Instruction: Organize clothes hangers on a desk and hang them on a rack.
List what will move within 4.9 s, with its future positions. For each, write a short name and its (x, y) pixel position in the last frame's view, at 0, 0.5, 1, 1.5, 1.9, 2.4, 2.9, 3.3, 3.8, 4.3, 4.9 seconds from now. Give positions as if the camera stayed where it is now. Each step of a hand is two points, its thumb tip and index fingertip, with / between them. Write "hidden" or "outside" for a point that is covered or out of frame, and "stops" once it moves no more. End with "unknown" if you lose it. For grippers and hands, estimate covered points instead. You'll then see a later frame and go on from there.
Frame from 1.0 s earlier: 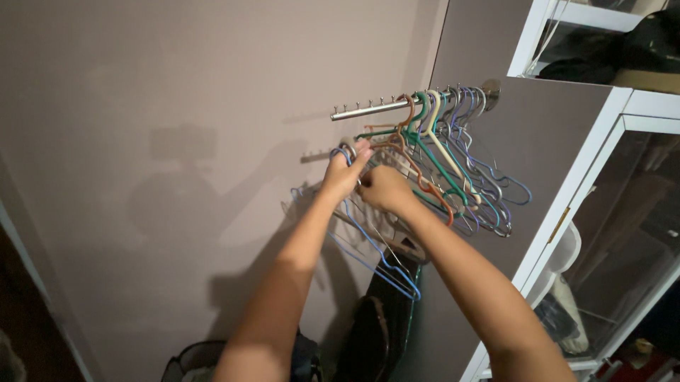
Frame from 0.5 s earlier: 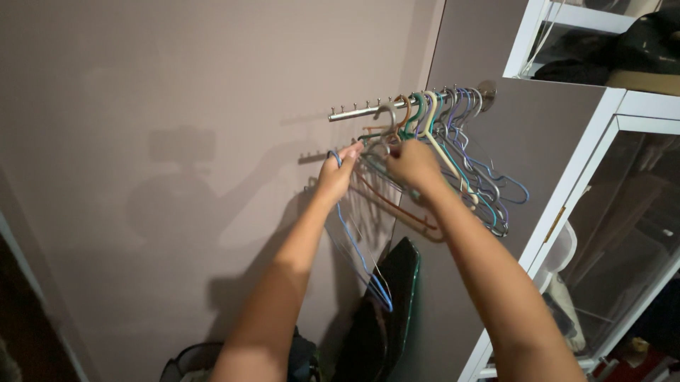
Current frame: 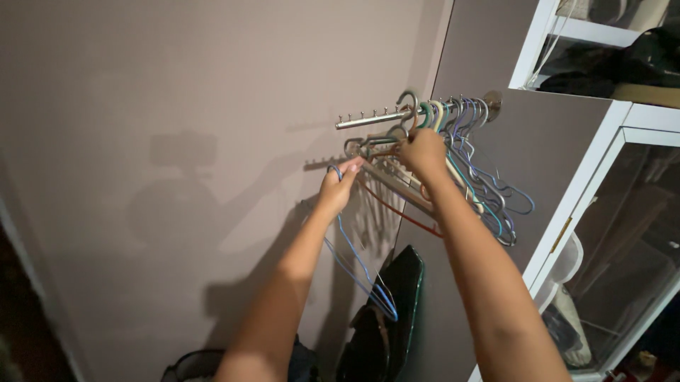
blue wire hangers: (350, 247) (349, 249) (350, 250) (349, 251) (350, 250) (357, 238) (368, 236) (378, 214) (397, 183) (399, 181) (408, 178)
left hand: (354, 166)/(359, 159) (354, 171)/(359, 164) (355, 172)/(359, 165) (353, 173)/(357, 165) (354, 171)/(359, 164) (368, 158)/(371, 155) (375, 152)/(379, 150) (366, 143)/(377, 143) (358, 149)/(368, 146) (354, 152)/(364, 149) (350, 155)/(360, 151)
right hand: (402, 144)/(405, 146) (406, 144)/(413, 147) (412, 144)/(417, 146) (405, 147)/(412, 151) (401, 147)/(413, 152) (391, 155)/(402, 151) (355, 208)/(359, 210) (371, 185)/(374, 194) (393, 149)/(397, 155) (390, 147)/(392, 157) (401, 146)/(402, 151)

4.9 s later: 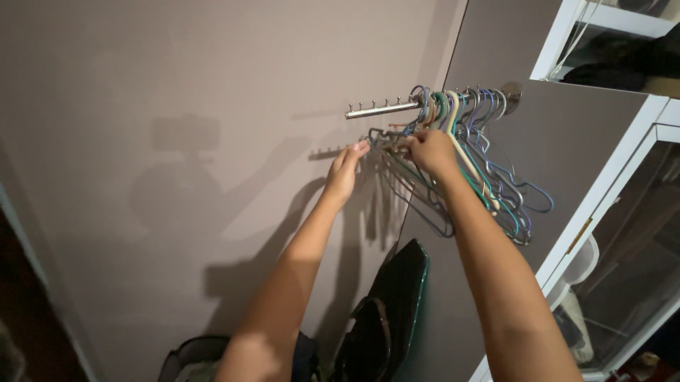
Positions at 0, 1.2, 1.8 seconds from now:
left hand: (354, 147)/(365, 143) (345, 150)/(357, 146) (348, 163)/(361, 158)
right hand: (409, 138)/(409, 144) (406, 145)/(409, 155) (402, 152)/(411, 166)

